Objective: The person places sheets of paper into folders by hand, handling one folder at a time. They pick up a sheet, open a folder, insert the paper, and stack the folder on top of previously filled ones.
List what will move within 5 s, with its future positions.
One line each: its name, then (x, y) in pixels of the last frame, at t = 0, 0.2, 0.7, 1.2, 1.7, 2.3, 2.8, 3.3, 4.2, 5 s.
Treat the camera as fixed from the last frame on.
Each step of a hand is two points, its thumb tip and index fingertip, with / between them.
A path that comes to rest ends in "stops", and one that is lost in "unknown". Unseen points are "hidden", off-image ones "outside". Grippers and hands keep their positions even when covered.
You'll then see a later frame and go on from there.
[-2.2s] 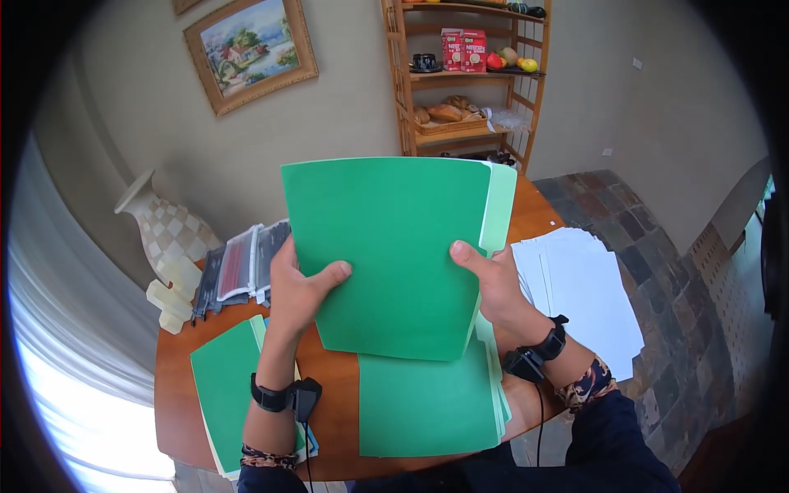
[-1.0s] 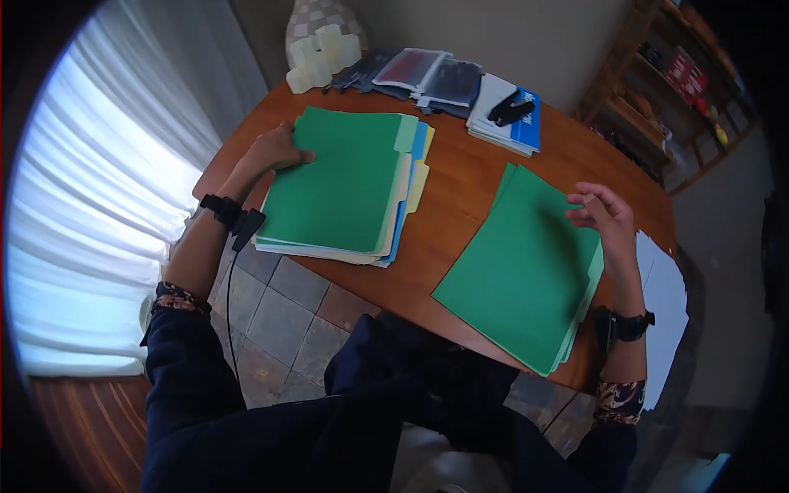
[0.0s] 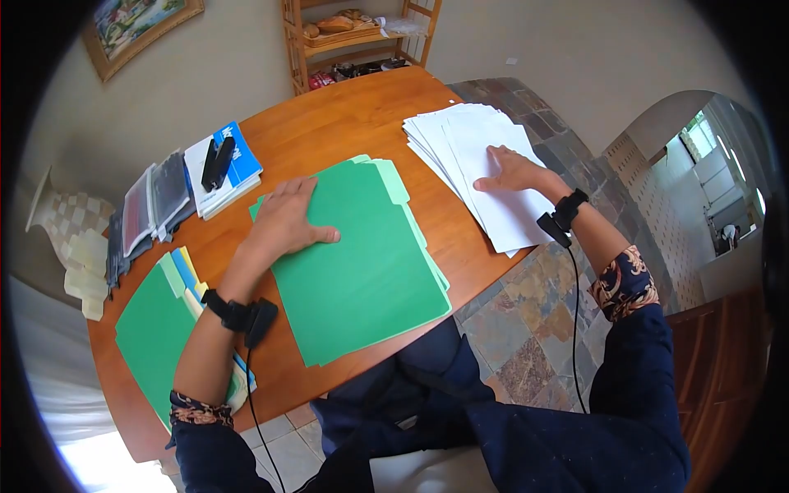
green file folder: (355, 256) (355, 256) (355, 256) (359, 254) (371, 256) (366, 238) (350, 263) (324, 270) (319, 266) (324, 263)
white sheet of paper: (499, 182) (494, 185) (491, 187) (494, 184) (491, 181) (496, 163) (525, 136) (399, 246) (358, 239) (360, 226)
left hand: (333, 238)/(312, 179) (335, 239)/(310, 181) (334, 237)/(310, 181) (325, 226)/(310, 175) (311, 211)/(303, 185) (255, 191)/(260, 182) (251, 197)/(272, 190) (244, 208)/(264, 192) (249, 199)/(261, 190) (270, 190)/(275, 192)
right hand: (477, 187)/(492, 148) (467, 196)/(481, 153) (465, 156)/(463, 117) (465, 157)/(468, 125) (466, 148)/(472, 122) (505, 104)/(500, 93) (553, 28)/(537, 25) (371, 166)/(372, 171) (324, 254)/(302, 221) (316, 244)/(300, 205)

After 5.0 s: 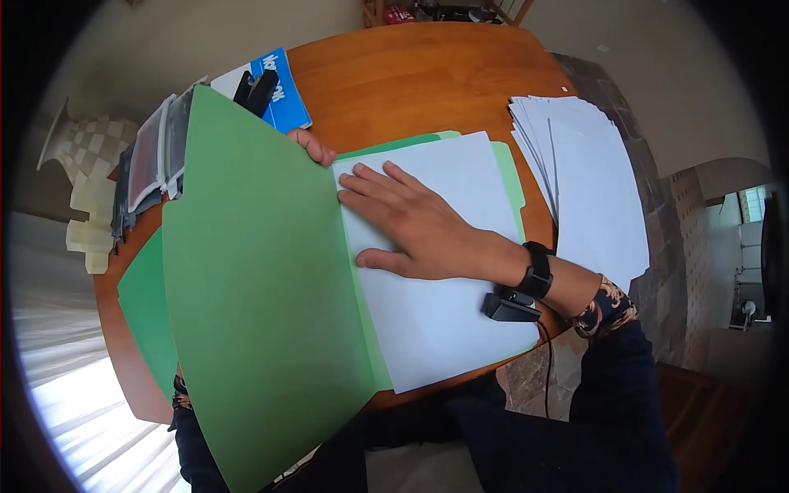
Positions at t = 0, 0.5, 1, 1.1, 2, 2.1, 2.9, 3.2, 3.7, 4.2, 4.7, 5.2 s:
green file folder: (367, 274) (345, 277) (331, 271) (331, 272) (327, 274) (328, 274) (390, 271) (410, 260) (410, 264) (394, 268) stops
white sheet of paper: (438, 261) (426, 262) (410, 252) (410, 252) (411, 253) (416, 255) (456, 273) hidden hidden hidden hidden hidden
left hand: (309, 161)/(316, 158) (290, 165)/(299, 161) (282, 162)/(288, 154) (283, 161)/(291, 155) (285, 158)/(296, 151) (283, 158)/(293, 151) (304, 152)/(311, 142) (302, 159)/(307, 147) (310, 169)/(310, 144) (309, 169)/(311, 144) (305, 165)/(307, 145) (287, 149)/(290, 142)
right hand: (364, 254)/(351, 191) (375, 254)/(360, 190) (385, 276)/(355, 204) unknown

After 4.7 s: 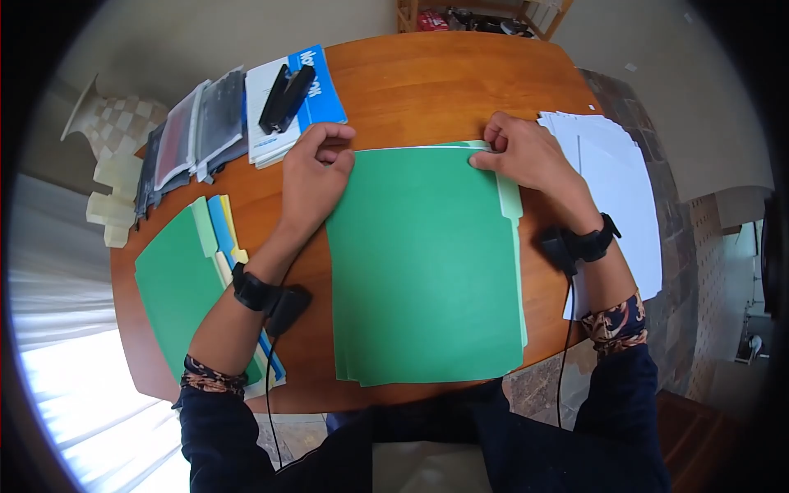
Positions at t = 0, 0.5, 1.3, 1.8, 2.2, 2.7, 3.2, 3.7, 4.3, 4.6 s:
green file folder: (429, 263) (429, 261) (426, 261) (424, 257) (425, 252) (258, 192) (198, 302) (177, 292) stops
green file folder: hidden hidden hidden hidden hidden (429, 291) (429, 291) (429, 291) (435, 261) (443, 262)
left hand: (345, 154)/(349, 135) (330, 135)/(333, 129) (333, 137)/(340, 131) (334, 127)/(338, 121) (380, 177)/(384, 154) (119, 136)/(141, 114) (142, 270)/(141, 267) (398, 203)/(391, 163) (425, 192)/(403, 142) (426, 188)/(408, 142)
right hand: (479, 160)/(497, 144) (477, 161)/(495, 148) (477, 160)/(496, 147) (478, 160)/(497, 148) (484, 156)/(500, 147) (492, 126)/(500, 135) (493, 119)/(500, 129) (493, 127)/(498, 133) stops

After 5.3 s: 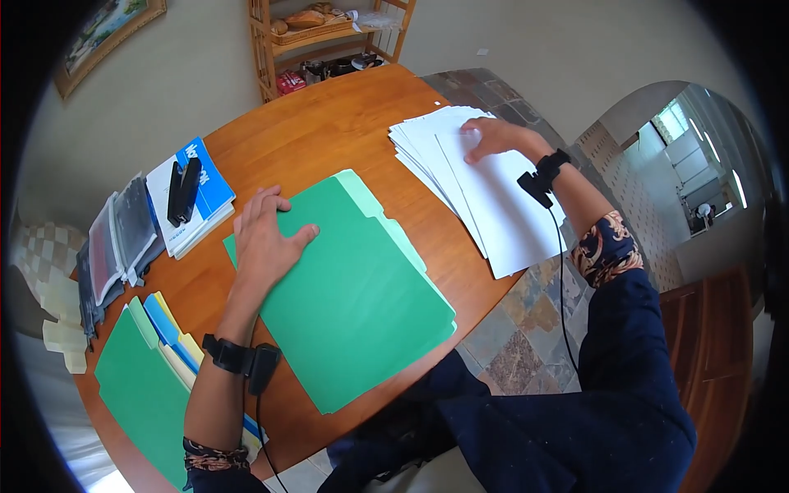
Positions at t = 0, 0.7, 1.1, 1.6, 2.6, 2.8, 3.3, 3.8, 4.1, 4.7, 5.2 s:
green file folder: (351, 290) (352, 293) (350, 292) (344, 292) (274, 299) (271, 309) (273, 328) (268, 325) (288, 316) stops
white sheet of paper: (505, 197) (507, 197) (495, 204) (493, 175) (440, 238) (419, 248) (364, 299) (316, 299) (327, 289) (343, 280) (347, 278)
left hand: (308, 231)/(281, 202) (309, 229)/(279, 202) (306, 229)/(278, 202) (303, 227)/(275, 198) (195, 213)/(191, 205) (179, 218)/(190, 204) (216, 220)/(234, 219) (211, 211)/(240, 221) (239, 215)/(246, 215) (245, 212)/(250, 217) (252, 213)/(256, 217)
right hand: (470, 157)/(465, 129) (473, 163)/(472, 133) (472, 143)/(468, 123) (518, 58)/(503, 59) (408, 147)/(394, 156) (398, 149)/(386, 157) (345, 204)/(352, 205) (295, 211)/(289, 200) (310, 281)/(285, 268) (306, 262)/(295, 259) (305, 252)/(287, 243)

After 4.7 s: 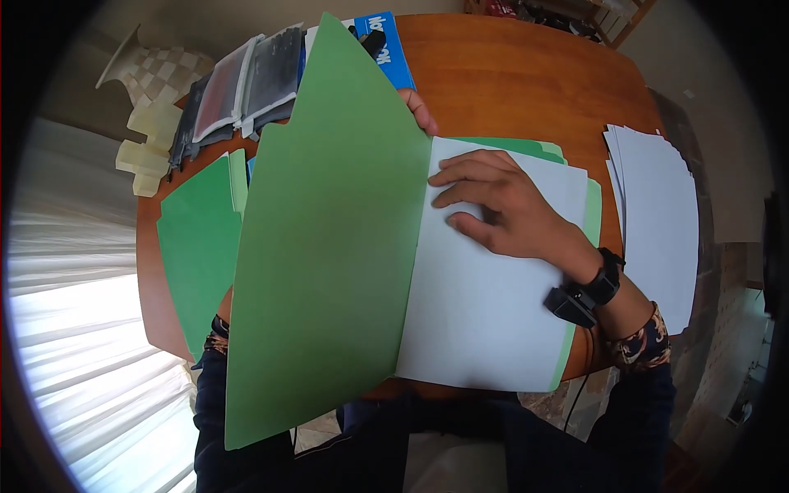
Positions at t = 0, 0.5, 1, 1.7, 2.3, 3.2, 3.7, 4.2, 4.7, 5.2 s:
left hand: (417, 123)/(418, 128) (425, 127)/(425, 130) (426, 125)/(422, 132) (421, 132)/(430, 128) (422, 131)/(431, 130) (428, 126)/(428, 131) (428, 127)/(430, 130) (427, 126)/(429, 132) (416, 120)/(415, 128) (392, 122)/(396, 121)
right hand: (461, 216)/(450, 206) (465, 206)/(451, 184) (463, 214)/(447, 185) (462, 215)/(448, 180) (463, 212)/(448, 175) unknown

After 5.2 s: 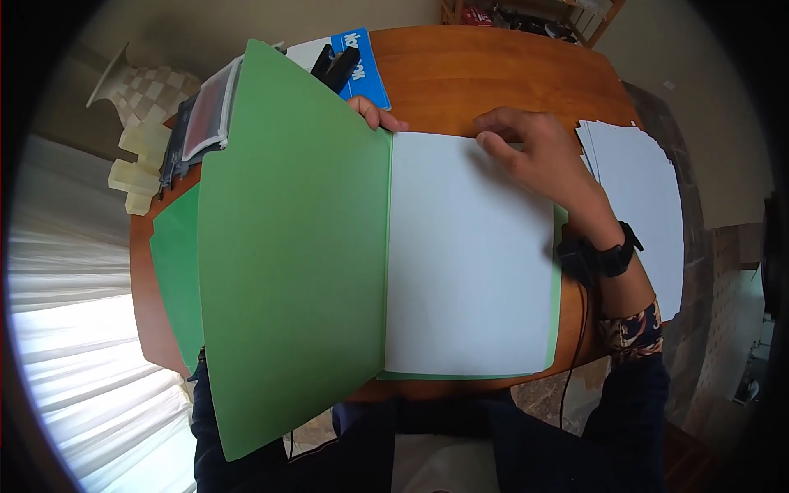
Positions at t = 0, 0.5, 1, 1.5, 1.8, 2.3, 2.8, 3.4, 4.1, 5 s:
green file folder: (387, 251) (383, 251) (382, 260) (483, 258) (480, 255) (457, 214) (463, 151) (459, 132) (195, 202) (207, 295)
left hand: (368, 130)/(372, 129) (361, 139)/(367, 129) (365, 128)/(380, 130) (409, 129)/(413, 119) (398, 128)/(398, 110) (360, 104)/(352, 89) (387, 112)/(393, 102) (372, 93)/(382, 87) (139, 170)/(158, 152) (267, 234)/(258, 210)
right hand: (489, 137)/(487, 130) (492, 148)/(501, 137) (490, 156)/(505, 160) (508, 142)/(513, 138) (522, 116)/(519, 127) (531, 100)/(516, 97) (569, 74)/(549, 70) (559, 89)/(538, 104) (542, 91)/(527, 100) (543, 93)/(526, 105)

